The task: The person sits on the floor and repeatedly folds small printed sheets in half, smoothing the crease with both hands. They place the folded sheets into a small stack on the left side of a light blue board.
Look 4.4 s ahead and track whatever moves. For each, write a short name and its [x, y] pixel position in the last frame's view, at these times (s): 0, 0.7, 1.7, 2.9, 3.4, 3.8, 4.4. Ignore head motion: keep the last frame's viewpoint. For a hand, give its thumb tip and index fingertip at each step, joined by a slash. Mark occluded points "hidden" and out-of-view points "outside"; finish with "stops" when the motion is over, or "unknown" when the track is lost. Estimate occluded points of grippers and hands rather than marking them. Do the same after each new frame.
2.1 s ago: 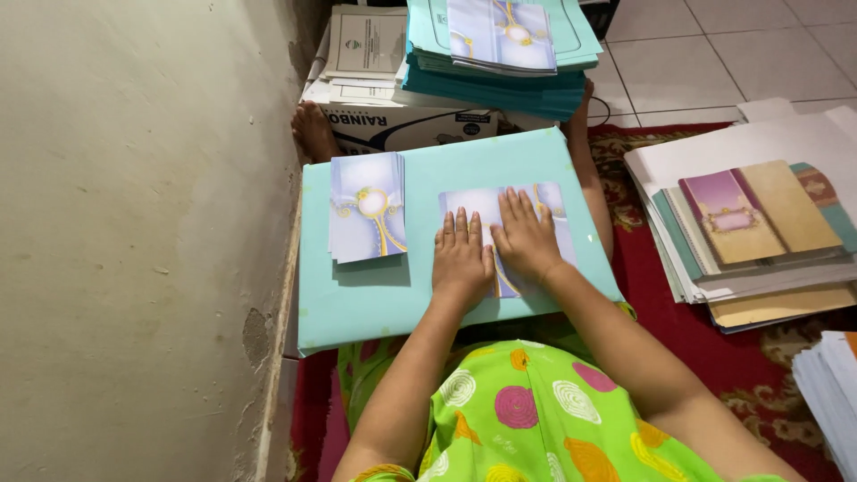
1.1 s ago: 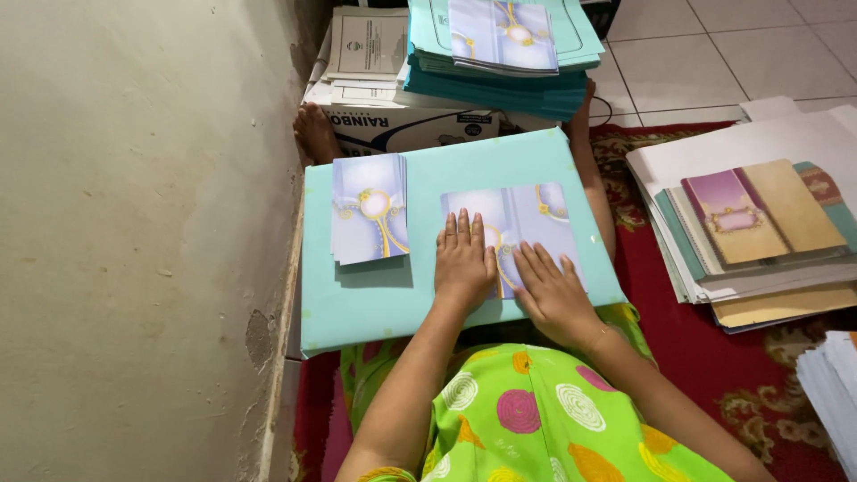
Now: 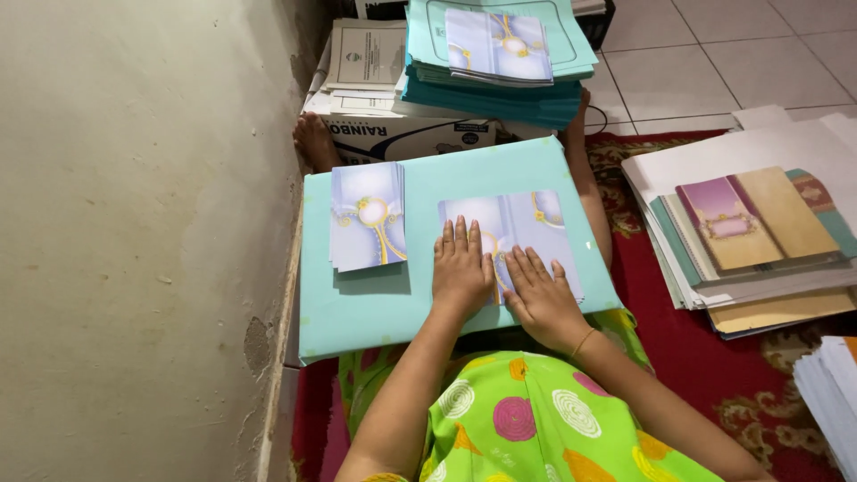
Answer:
left hand: [488, 255]/[475, 224] [488, 256]/[473, 225] [487, 254]/[475, 224] [488, 255]/[475, 224] [488, 255]/[474, 224] [488, 254]/[474, 223] [512, 270]/[498, 241]
right hand: [503, 293]/[505, 258] [497, 276]/[498, 242] [520, 292]/[526, 260] [500, 285]/[501, 251] [494, 263]/[499, 231] [546, 291]/[553, 256] [526, 259]/[540, 227]

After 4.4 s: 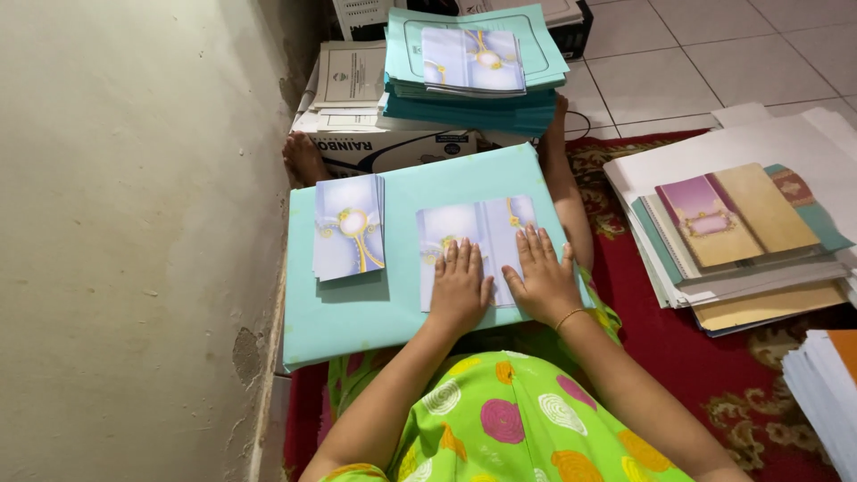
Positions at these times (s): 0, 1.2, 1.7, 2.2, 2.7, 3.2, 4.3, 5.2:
left hand: [490, 277]/[477, 250] [508, 306]/[502, 265] [508, 285]/[502, 246] [490, 317]/[471, 278] [509, 290]/[503, 247] [504, 246]/[491, 212] [453, 320]/[430, 284] [504, 292]/[501, 251]

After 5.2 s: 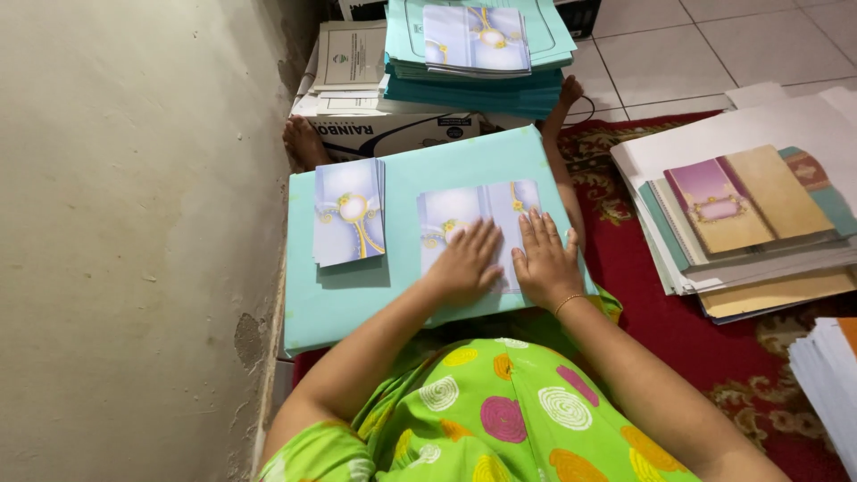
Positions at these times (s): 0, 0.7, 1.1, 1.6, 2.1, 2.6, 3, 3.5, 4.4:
left hand: [503, 274]/[501, 232] [505, 222]/[494, 190] [484, 312]/[477, 272] [504, 261]/[497, 224] [508, 305]/[506, 261] [506, 279]/[505, 238] [508, 217]/[496, 187] [454, 300]/[436, 263] [508, 276]/[503, 238]

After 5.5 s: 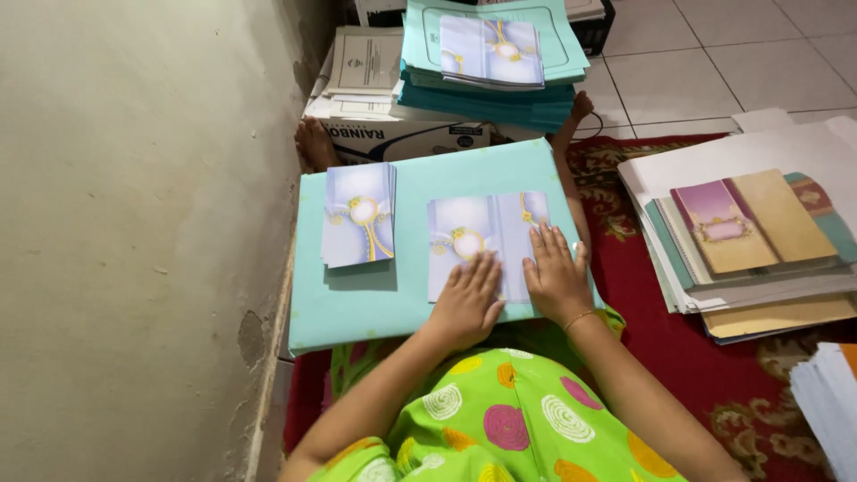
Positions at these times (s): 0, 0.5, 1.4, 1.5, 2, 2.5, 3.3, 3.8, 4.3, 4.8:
lavender printed card with gold ornament: [359, 214] [359, 214] [359, 214] [359, 214] [375, 228] [486, 247] [493, 230] [491, 248] [492, 245] [482, 247]
left hand: [505, 305]/[501, 265] [487, 277]/[479, 237] [489, 274]/[458, 239] [477, 275]/[442, 245] [372, 285]/[367, 247] [458, 313]/[449, 254] [461, 277]/[432, 248] [455, 276]/[442, 251] [467, 255]/[449, 230] [467, 255]/[451, 226]
right hand: [524, 261]/[530, 232] [503, 267]/[507, 233] [498, 267]/[518, 234] [499, 264]/[525, 231] [511, 263]/[514, 238] [518, 267]/[511, 248] [544, 258]/[568, 227] [537, 272]/[546, 252] [541, 269]/[549, 251] [535, 275]/[519, 252]

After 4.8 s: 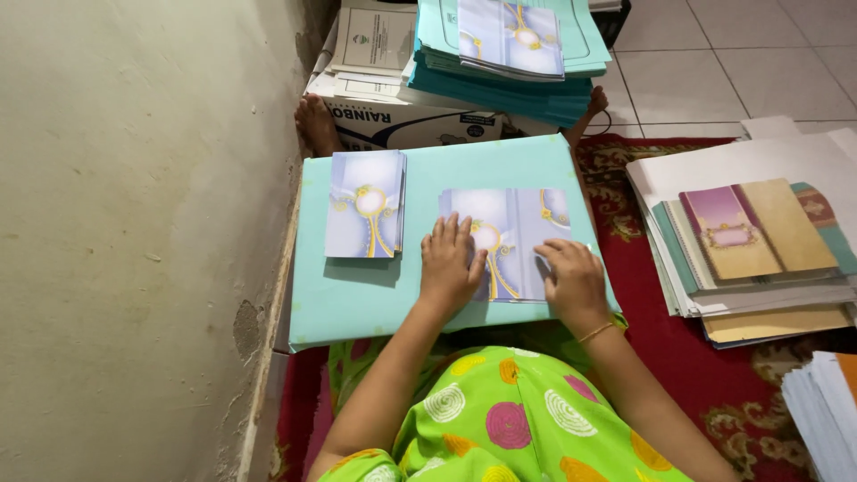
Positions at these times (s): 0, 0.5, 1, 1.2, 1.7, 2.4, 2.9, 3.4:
right hand: [550, 275]/[536, 251] [484, 217]/[495, 188] [491, 237]/[503, 208] [489, 227]/[505, 197] [483, 215]/[499, 186] [516, 297]/[515, 263] [495, 264]/[502, 231] [484, 220]/[492, 192]

